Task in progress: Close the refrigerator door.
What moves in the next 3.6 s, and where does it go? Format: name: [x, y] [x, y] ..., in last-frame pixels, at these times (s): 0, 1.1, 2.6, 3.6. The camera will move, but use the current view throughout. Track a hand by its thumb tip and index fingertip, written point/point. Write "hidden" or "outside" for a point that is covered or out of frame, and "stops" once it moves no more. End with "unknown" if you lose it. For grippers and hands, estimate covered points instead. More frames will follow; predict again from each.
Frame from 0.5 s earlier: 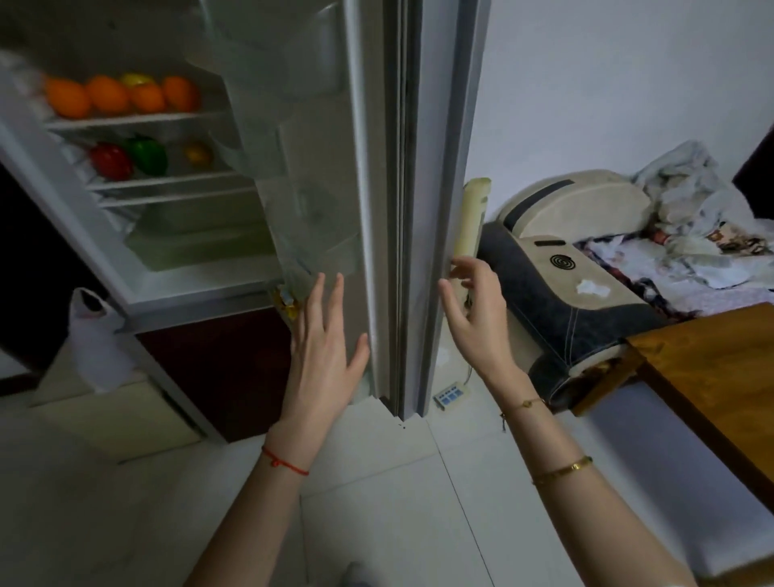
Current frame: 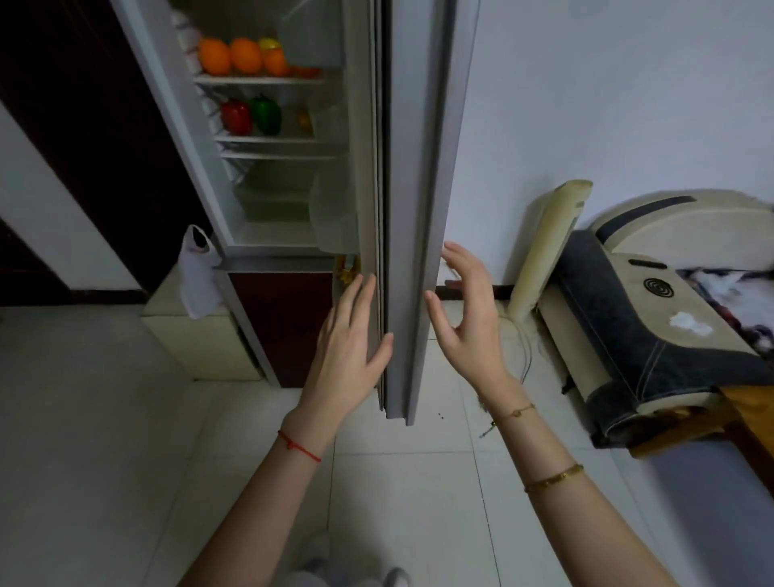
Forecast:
dark red refrigerator door with silver edge: [409, 194] [213, 147] [204, 110] [218, 95]
left hand: [393, 330]/[370, 271] [187, 275]/[158, 235] [133, 181]/[132, 167] [156, 160]/[153, 144]
right hand: [431, 290]/[442, 252] [192, 239]/[202, 194] [152, 162]/[148, 131] [166, 146]/[163, 112]

